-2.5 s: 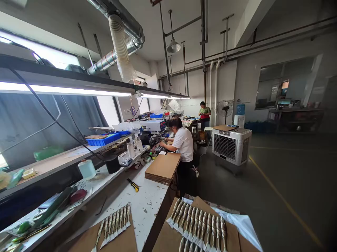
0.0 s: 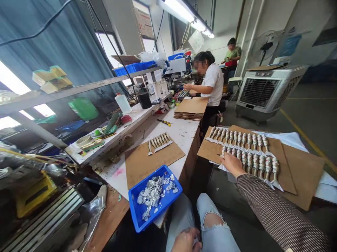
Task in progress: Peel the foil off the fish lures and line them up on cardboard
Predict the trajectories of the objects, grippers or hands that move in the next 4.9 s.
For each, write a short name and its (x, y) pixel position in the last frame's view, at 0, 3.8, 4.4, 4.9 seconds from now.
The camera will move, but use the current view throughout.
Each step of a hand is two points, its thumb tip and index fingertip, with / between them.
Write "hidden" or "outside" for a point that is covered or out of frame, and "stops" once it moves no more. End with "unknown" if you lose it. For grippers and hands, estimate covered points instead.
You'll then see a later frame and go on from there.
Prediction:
fish lure: (224, 153) hidden hidden outside

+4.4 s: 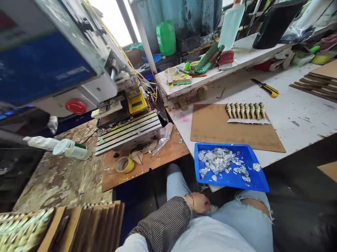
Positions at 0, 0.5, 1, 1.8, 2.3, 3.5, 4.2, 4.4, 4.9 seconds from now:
fish lure: hidden (251, 219) (246, 201) (233, 173) (234, 173) (235, 174) (236, 171) (236, 171) (234, 169)
left hand: (222, 206)/(214, 205) (252, 246)/(249, 232) (254, 195)/(248, 194) (241, 172)/(238, 175) (243, 173)/(241, 177) (244, 175)/(240, 179) (246, 171)/(242, 176) (246, 170)/(243, 173) (246, 166)/(244, 169)

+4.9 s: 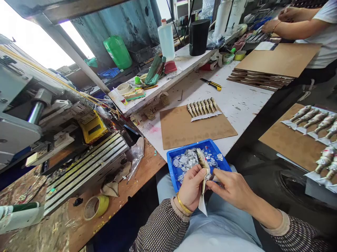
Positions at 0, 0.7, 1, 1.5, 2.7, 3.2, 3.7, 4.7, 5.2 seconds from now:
fish lure: (204, 170) (204, 173) (204, 175) (201, 170) hidden hidden (185, 109) stops
fish lure: (324, 160) (324, 160) (324, 160) (324, 160) (324, 160) (324, 160) (324, 160) outside outside
small white-handled pick tool: hidden (221, 180) (220, 179) (213, 183) (222, 160) hidden hidden hidden (280, 140)
left hand: (208, 169)/(209, 170) (208, 173)/(204, 171) (206, 175)/(203, 175) (204, 171)/(201, 171) unknown
right hand: (208, 182)/(218, 185) (207, 181)/(217, 186) (204, 182)/(220, 187) (204, 187)/(219, 190) (218, 160)/(220, 164) unknown

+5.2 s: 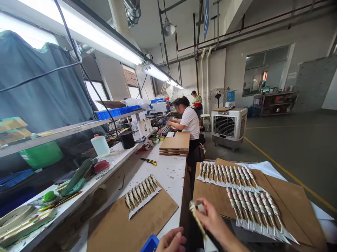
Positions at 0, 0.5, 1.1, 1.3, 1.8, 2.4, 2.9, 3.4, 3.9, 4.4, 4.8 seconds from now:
fish lure: (197, 216) outside outside outside outside outside outside outside outside outside outside
small white-handled pick tool: (202, 208) hidden hidden hidden hidden hidden hidden outside outside outside outside
right hand: (195, 210)/(194, 206) outside outside outside outside outside outside outside outside outside outside

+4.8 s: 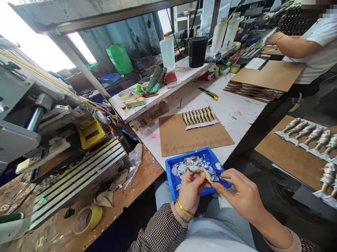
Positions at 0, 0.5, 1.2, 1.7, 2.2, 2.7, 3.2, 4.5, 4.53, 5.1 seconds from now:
fish lure: (203, 172) (199, 166) (181, 142) (181, 128) (181, 118) stops
fish lure: (328, 176) (328, 176) (328, 176) (328, 176) (328, 176) (320, 168) (313, 166) (210, 174) stops
small white-handled pick tool: (225, 180) (215, 171) (229, 166) (221, 169) (238, 163) hidden hidden hidden hidden hidden
left hand: (207, 174)/(205, 172) (203, 164)/(199, 167) (185, 139)/(183, 144) unknown
right hand: (213, 184)/(218, 179) (209, 170)/(207, 170) (219, 164)/(220, 166) (220, 167)/(215, 165) (233, 160)/(230, 158) (310, 170)/(318, 171) (307, 169)/(315, 168) (218, 176)/(218, 184) (218, 176)/(218, 184) (219, 179)/(219, 188)

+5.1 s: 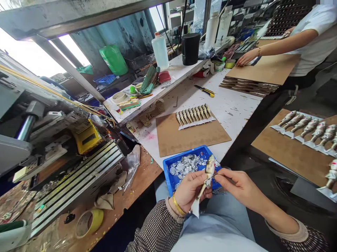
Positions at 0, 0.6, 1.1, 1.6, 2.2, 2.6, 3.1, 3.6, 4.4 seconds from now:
fish lure: (209, 172) (210, 177) (209, 174) (207, 173) (207, 174) (207, 174) (205, 173) (206, 175) (207, 179)
left hand: (208, 175)/(214, 178) (210, 180)/(215, 183) (210, 176)/(215, 177) (210, 177)/(213, 178) (212, 178)/(213, 181) (212, 178)/(213, 180) (211, 175)/(211, 174) (209, 175)/(209, 172) (213, 176)/(211, 174)
right hand: (215, 178)/(216, 186) (215, 182)/(219, 192) (213, 185)/(218, 195) (213, 181)/(224, 191) (214, 184)/(224, 193) (213, 186)/(219, 196) (209, 188)/(220, 195) (209, 183)/(218, 189) (206, 186)/(220, 190)

